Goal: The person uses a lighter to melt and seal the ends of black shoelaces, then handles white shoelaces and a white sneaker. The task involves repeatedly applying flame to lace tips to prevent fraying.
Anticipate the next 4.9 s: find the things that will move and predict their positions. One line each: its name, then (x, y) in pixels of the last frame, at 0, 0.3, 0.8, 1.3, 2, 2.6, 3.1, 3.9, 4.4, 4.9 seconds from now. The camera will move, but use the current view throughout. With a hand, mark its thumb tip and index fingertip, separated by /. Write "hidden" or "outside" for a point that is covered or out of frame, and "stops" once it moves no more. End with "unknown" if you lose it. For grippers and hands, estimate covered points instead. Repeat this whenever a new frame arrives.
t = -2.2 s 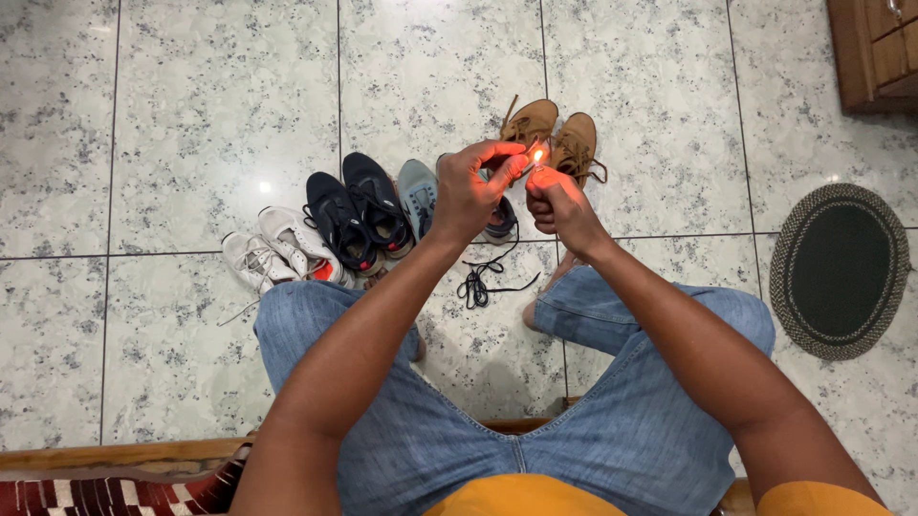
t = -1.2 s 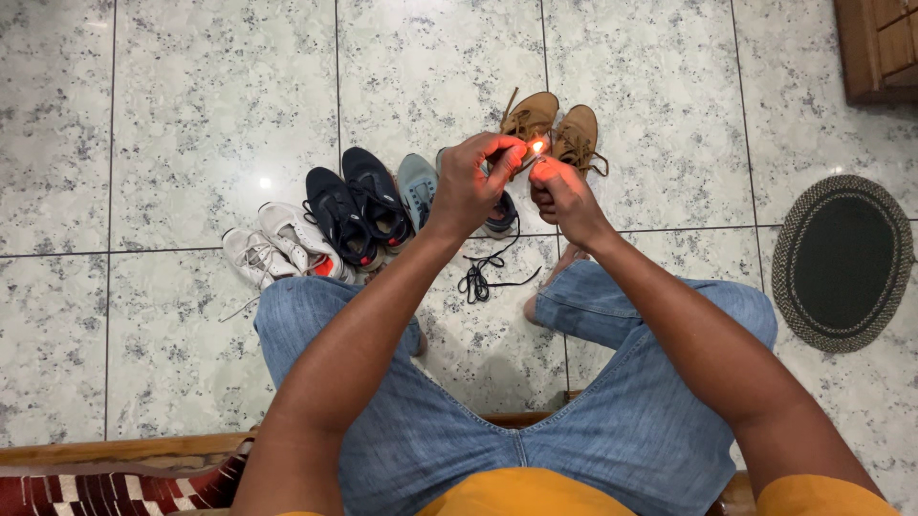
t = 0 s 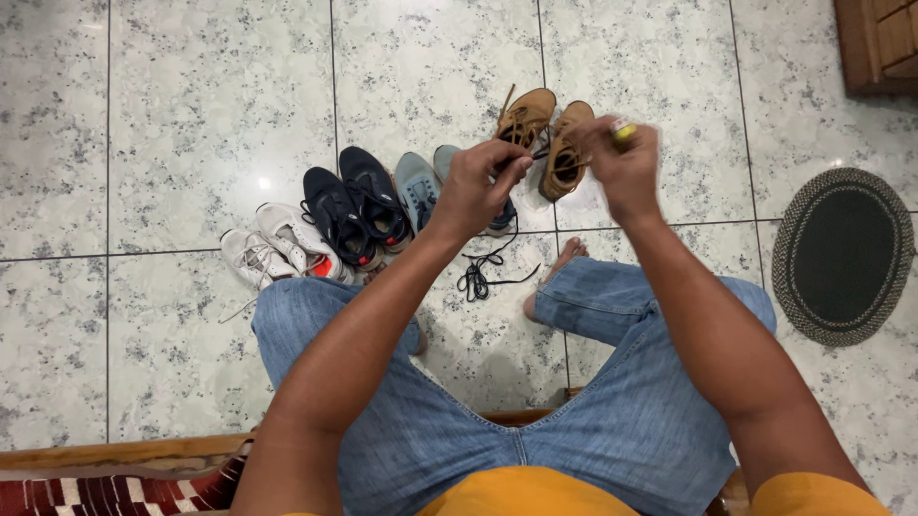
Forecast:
yellow lighter: (622, 136) (669, 122) (628, 142) (621, 145) (615, 144) (607, 156) (633, 145) (578, 171) stops
black shoelace: (516, 226) (518, 228) (517, 229) (518, 229) (517, 232) (519, 233) (516, 235) (535, 219) (533, 215) (521, 209)
right hand: (586, 119)/(573, 132) (612, 139)/(620, 116) (574, 152)/(582, 150) (588, 127)/(592, 165) (575, 135)/(571, 148) (557, 170)/(557, 152) (587, 137)/(581, 142) (532, 185)/(535, 186) (533, 185)/(535, 186) (532, 184)/(531, 171)

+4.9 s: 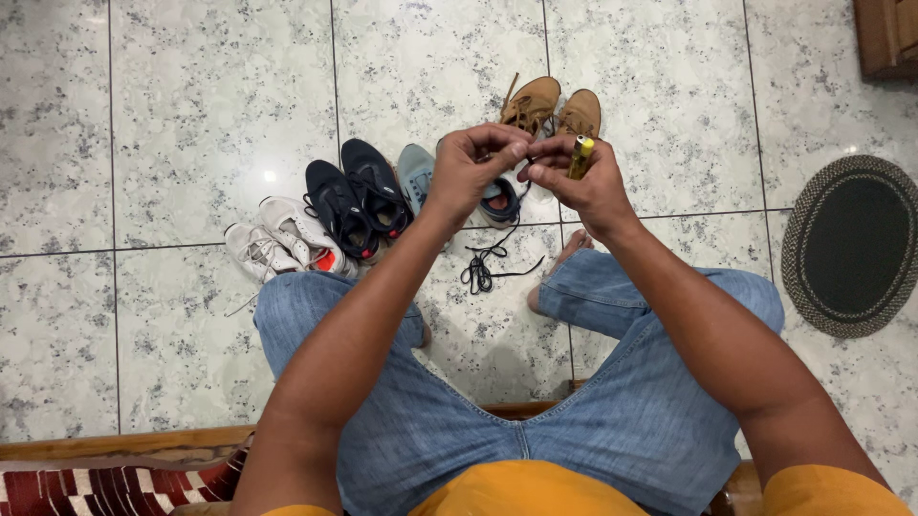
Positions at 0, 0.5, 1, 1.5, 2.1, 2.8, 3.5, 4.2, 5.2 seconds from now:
yellow lighter: (581, 156) (588, 159) (583, 159) (576, 141) (546, 152) (541, 153) (545, 151) (549, 150) (678, 111)
black shoelace: (524, 198) (528, 200) (530, 197) (517, 220) stops
right hand: (534, 172)/(533, 158) (539, 169)/(535, 162) (536, 169)/(534, 164) (552, 145)/(544, 147) (543, 156)/(545, 179) (544, 161)/(544, 180) (547, 161)/(548, 179) (554, 154)/(547, 176) (626, 102)/(629, 99)

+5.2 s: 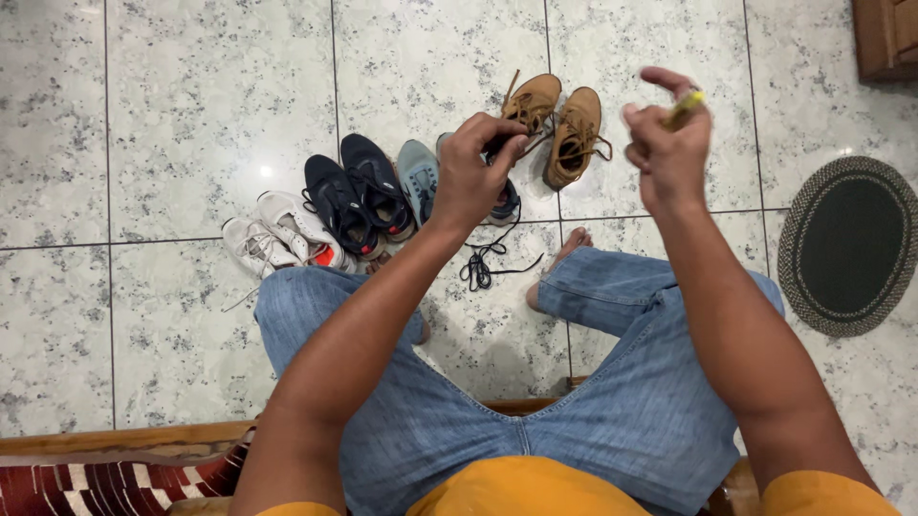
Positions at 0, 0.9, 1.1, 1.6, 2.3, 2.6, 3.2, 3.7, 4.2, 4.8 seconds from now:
yellow lighter: (683, 109) (626, 135) (630, 135) (618, 145) (609, 148) (629, 138) (634, 135) (620, 139) (610, 142) (606, 148)
black shoelace: (519, 216) (538, 199) (540, 192) (545, 193) (544, 197) (541, 191) (542, 197) stops
left hand: (524, 138)/(522, 131) (476, 107)/(491, 107) (470, 121)/(486, 134) (483, 116)/(491, 128) (533, 154)/(538, 138) (488, 104)/(502, 107) (498, 111)/(494, 117) (517, 129)/(513, 121) (536, 152)/(527, 147) (528, 153)/(526, 148)
right hand: (631, 99)/(634, 96) (581, 134)/(576, 144) (586, 134)/(582, 142) (573, 144)/(566, 147) (560, 153)/(558, 156) (576, 140)/(576, 146) (581, 138)/(583, 142) (571, 143)/(571, 149) (561, 148)/(559, 156) (554, 153)/(552, 153)

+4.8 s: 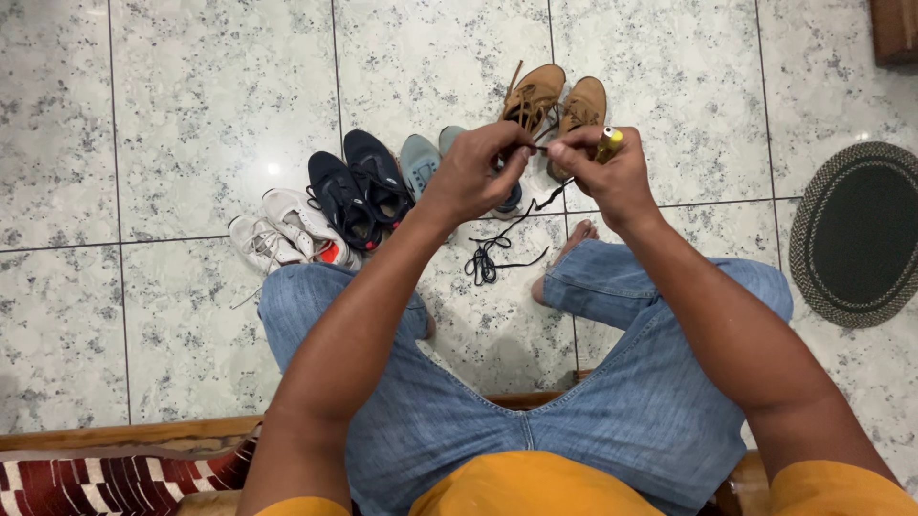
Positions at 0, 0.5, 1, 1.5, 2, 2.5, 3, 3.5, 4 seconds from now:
yellow lighter: (607, 145) (649, 154) (629, 144) (609, 142) (598, 146) (560, 130) (556, 136) (551, 132) (562, 129)
black shoelace: (546, 199) (556, 206) (560, 202) (552, 187) (539, 179) (528, 205) stops
left hand: (528, 151)/(527, 147) (424, 71)/(433, 88) (548, 166)/(558, 139) (522, 123)/(522, 108) (536, 135)/(544, 119) (519, 125)/(516, 124) (525, 129)/(521, 124) stops
right hand: (555, 151)/(553, 151) (583, 150)/(585, 152) (575, 146)/(574, 148) (559, 138)/(555, 142) (550, 143)/(545, 147) (563, 125)/(551, 151) (559, 141)/(557, 161) (557, 142)/(555, 158) (569, 138)/(566, 155)

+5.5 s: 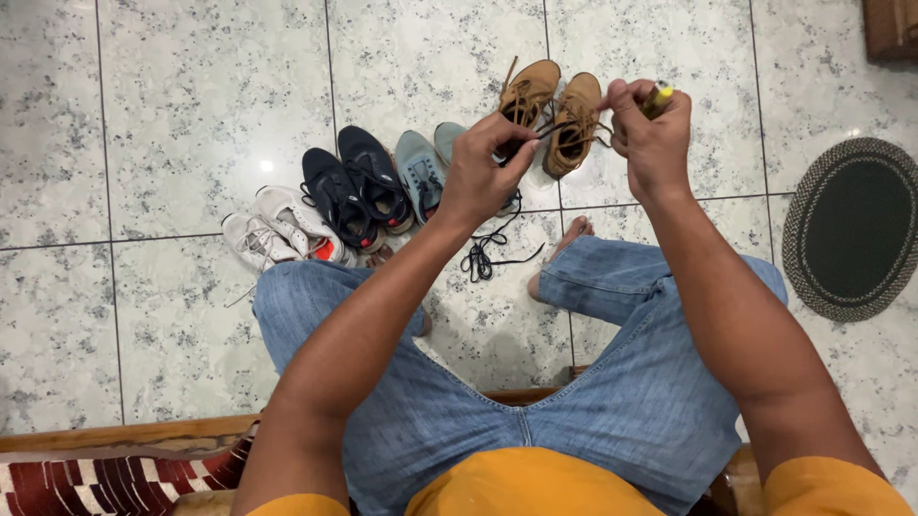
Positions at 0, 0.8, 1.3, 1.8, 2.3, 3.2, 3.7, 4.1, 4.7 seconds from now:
yellow lighter: (656, 102) (656, 104) (642, 110) (796, 52) (563, 133) (602, 110) (578, 143) (596, 139) (552, 141)
black shoelace: (518, 204) (518, 204) (517, 203) (581, 100) (470, 241) (517, 160) (539, 210) (534, 204) (533, 216)
left hand: (535, 142)/(534, 135) (537, 141)/(537, 134) (537, 143)/(536, 136) (517, 132)/(521, 147) (535, 141)/(535, 151) (506, 139)/(508, 113) (517, 157)/(520, 137) (531, 144)/(534, 132) (511, 129)/(508, 124)
right hand: (614, 81)/(603, 107) (613, 87)/(604, 112) (594, 104)/(595, 113) (748, 30)/(759, 39) (550, 152)/(553, 141) (563, 133)/(564, 115) (531, 164)/(532, 153) (549, 143)/(547, 142) (554, 140)/(553, 169)

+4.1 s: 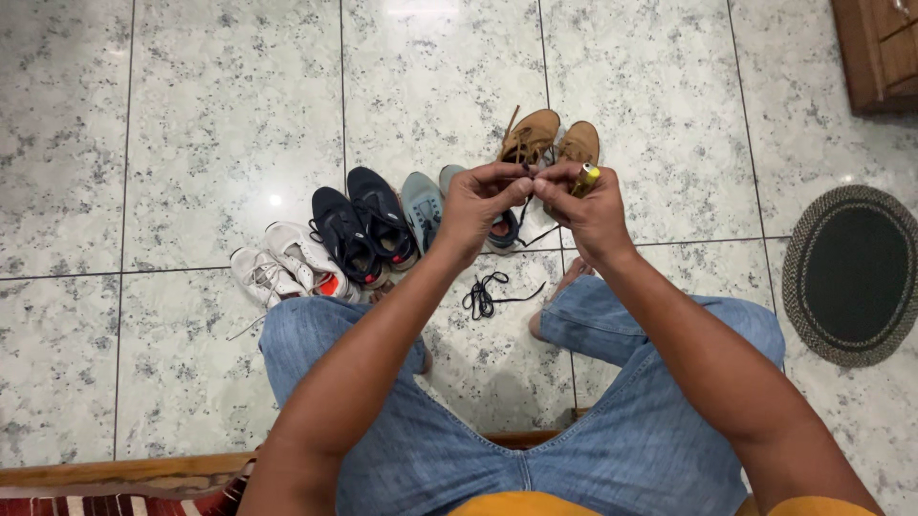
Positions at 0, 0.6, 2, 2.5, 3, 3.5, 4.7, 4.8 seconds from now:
yellow lighter: (585, 179) (544, 180) (587, 169) (581, 167) (584, 166) (593, 159) (537, 172) (535, 172)
left hand: (524, 183)/(527, 171) (505, 169)/(502, 165) (526, 182)/(523, 175) (528, 185)/(522, 180) (527, 182)/(523, 177) (528, 179)/(524, 175) (509, 162)/(506, 155) (510, 164)/(507, 156)
right hand: (541, 182)/(539, 181) (546, 179)/(545, 206) (542, 174)/(541, 170) (540, 174)/(542, 178) (537, 178)/(540, 172) (548, 169)/(548, 166) (545, 172)/(548, 196) (545, 175)/(547, 198)

